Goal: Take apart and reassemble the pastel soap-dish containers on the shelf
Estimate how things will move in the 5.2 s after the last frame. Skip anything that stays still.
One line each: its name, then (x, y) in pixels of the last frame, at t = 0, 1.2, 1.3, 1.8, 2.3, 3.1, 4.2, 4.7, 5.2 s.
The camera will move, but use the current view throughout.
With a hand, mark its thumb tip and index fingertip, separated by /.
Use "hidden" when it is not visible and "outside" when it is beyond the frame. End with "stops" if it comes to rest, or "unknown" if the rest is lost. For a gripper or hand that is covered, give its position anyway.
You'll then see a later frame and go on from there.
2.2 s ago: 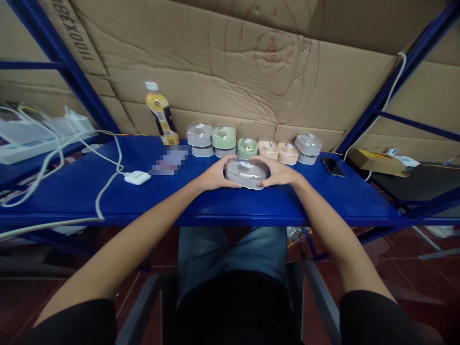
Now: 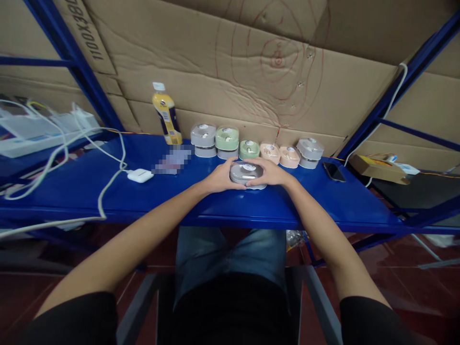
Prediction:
grey soap dish: (247, 174) (288, 147) (288, 146) (292, 148) stops
green soap dish: (249, 149) (249, 149) (249, 149) (247, 154) (243, 174) (245, 173) (247, 174) (246, 175) (251, 158)
clear soap dish lid: hidden hidden hidden hidden (244, 170) (266, 156) (248, 170) (248, 173) hidden
left hand: (246, 189)/(241, 159) (240, 178)/(236, 161) (240, 178)/(236, 161) (239, 177)/(236, 160) (242, 189)/(236, 153) (243, 182)/(242, 175) (245, 190)/(240, 154) (243, 189)/(241, 160) (234, 174)/(233, 164)
right hand: (245, 187)/(239, 162) (279, 143)/(294, 141) (275, 142)/(290, 136) (240, 168)/(246, 153) (245, 187)/(240, 158) (259, 166)/(263, 152) (245, 185)/(239, 162) (244, 190)/(237, 164) (254, 169)/(257, 157)

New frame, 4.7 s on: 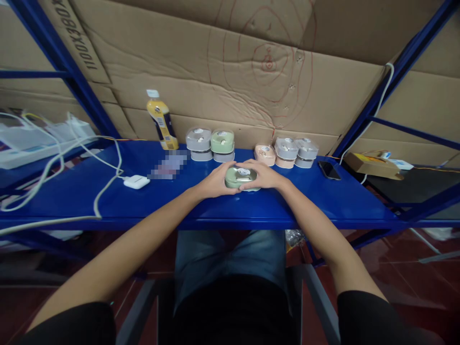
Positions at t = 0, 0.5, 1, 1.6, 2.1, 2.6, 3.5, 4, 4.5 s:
green soap dish: (241, 177) (246, 160) (245, 157) (244, 152) stops
green soap dish: (223, 142) (223, 142) (219, 141) (221, 136) (239, 172) (238, 176) (226, 165) (240, 175) (241, 176)
clear soap dish lid: hidden hidden hidden hidden (239, 167) (240, 174) (264, 158) (244, 171) (243, 173)
left hand: (240, 191)/(237, 162) (230, 177)/(229, 166) (229, 176)/(228, 174) (228, 176)/(227, 172) (235, 182)/(232, 159) (239, 192)/(235, 162) (226, 169)/(223, 170) (241, 189)/(235, 160) (241, 192)/(237, 161)
right hand: (240, 191)/(233, 166) (250, 171)/(253, 159) (216, 146)/(230, 136) (212, 140)/(228, 130) (248, 182)/(240, 160) (236, 191)/(234, 164) (255, 165)/(258, 156) (241, 185)/(234, 164) (238, 188)/(231, 166)

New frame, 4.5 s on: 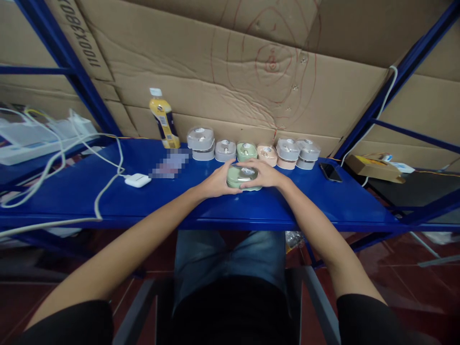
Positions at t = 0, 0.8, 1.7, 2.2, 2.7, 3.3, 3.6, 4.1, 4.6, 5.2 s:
green soap dish: (242, 176) (240, 178) (265, 144) (265, 145) (269, 146) stops
grey soap dish: (225, 150) (225, 150) (225, 149) (224, 164) (239, 177) (242, 178) (225, 164) (240, 177) (242, 178) (240, 175)
clear soap dish lid: hidden hidden hidden hidden (240, 175) (265, 156) (267, 161) (262, 162) (244, 174) (241, 172)
left hand: (242, 193)/(238, 161) (239, 193)/(237, 162) (235, 166)/(232, 150) (236, 173)/(223, 158) (238, 193)/(239, 162) (238, 187)/(241, 180) (226, 172)/(224, 168) (236, 185)/(235, 164) (240, 195)/(237, 160) (235, 192)/(234, 165)
right hand: (239, 188)/(233, 167) (240, 190)/(233, 168) (259, 146)/(272, 135) (254, 145)/(264, 140) (235, 194)/(236, 165) (256, 162)/(260, 154) (257, 166)/(260, 157) (252, 175)/(252, 154) (240, 189)/(235, 167) (243, 185)/(243, 160)

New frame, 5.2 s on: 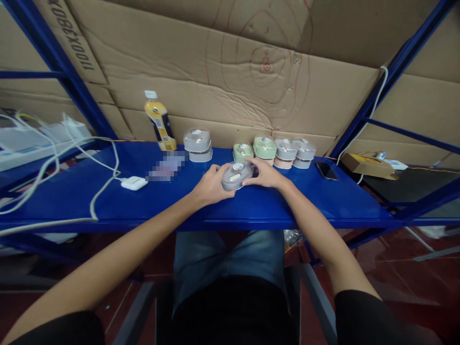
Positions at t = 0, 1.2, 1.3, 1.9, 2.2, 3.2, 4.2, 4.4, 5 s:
grey soap dish: (237, 175) (244, 144) stops
grey soap dish: (197, 140) (197, 140) (201, 139) (243, 171) (241, 179) (217, 167) (240, 178) stops
clear soap dish lid: hidden hidden hidden (243, 167) (242, 176) (265, 173) (245, 173) (243, 175) (240, 176)
left hand: (233, 192)/(231, 166) (219, 143)/(190, 122) (217, 143)/(185, 128) (238, 187)/(238, 155) (240, 196)/(241, 164) (215, 174)/(216, 165) (238, 194)/(235, 164) (241, 194)/(235, 158) (238, 193)/(237, 164)
right hand: (240, 185)/(240, 160) (272, 139)/(265, 146) (271, 140)/(265, 148) (240, 185)/(241, 152) (236, 195)/(233, 164) (263, 181)/(261, 167) (244, 189)/(236, 164) (241, 193)/(231, 167) (239, 194)/(228, 170)

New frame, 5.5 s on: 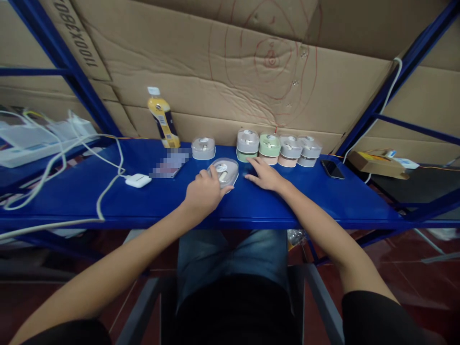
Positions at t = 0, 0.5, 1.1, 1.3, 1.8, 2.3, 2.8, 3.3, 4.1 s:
grey soap dish: (224, 173) (227, 150) stops
grey soap dish: (203, 149) (203, 149) (201, 137) (232, 148) (245, 176) (243, 173) (221, 166) (246, 179) (244, 180)
clear soap dish lid: hidden hidden hidden hidden (246, 171) (269, 154) (269, 171) (268, 161) (247, 177)
left hand: (233, 185)/(215, 168) (223, 158)/(221, 143) (214, 141)/(191, 132) (229, 164)/(216, 132) (241, 193)/(241, 159) (236, 181)/(240, 175) (219, 174)/(219, 167) (242, 188)/(242, 164) (245, 197)/(241, 162)
right hand: (245, 177)/(243, 159) (247, 177)/(246, 165) (247, 176)/(247, 165) (246, 170)/(249, 150) (241, 187)/(242, 161) (259, 160)/(264, 152) (268, 181)/(267, 165) (258, 175)/(254, 152) (242, 194)/(234, 169)

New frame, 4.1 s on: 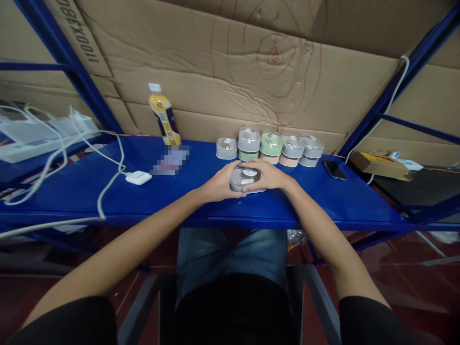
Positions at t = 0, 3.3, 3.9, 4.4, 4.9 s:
grey soap dish: (245, 179) (203, 137) stops
grey soap dish: (312, 147) (299, 141) (248, 163) (244, 176) (244, 178)
clear soap dish lid: hidden hidden (247, 160) (245, 173) (270, 164)
left hand: (245, 196)/(242, 161) (197, 126)/(188, 123) (244, 177)/(243, 150) (244, 194)/(245, 162) (242, 189)/(246, 180)
right hand: (242, 193)/(235, 168) (290, 148)/(308, 139) (260, 180)/(252, 151) (242, 194)/(237, 164) (266, 177)/(262, 162)

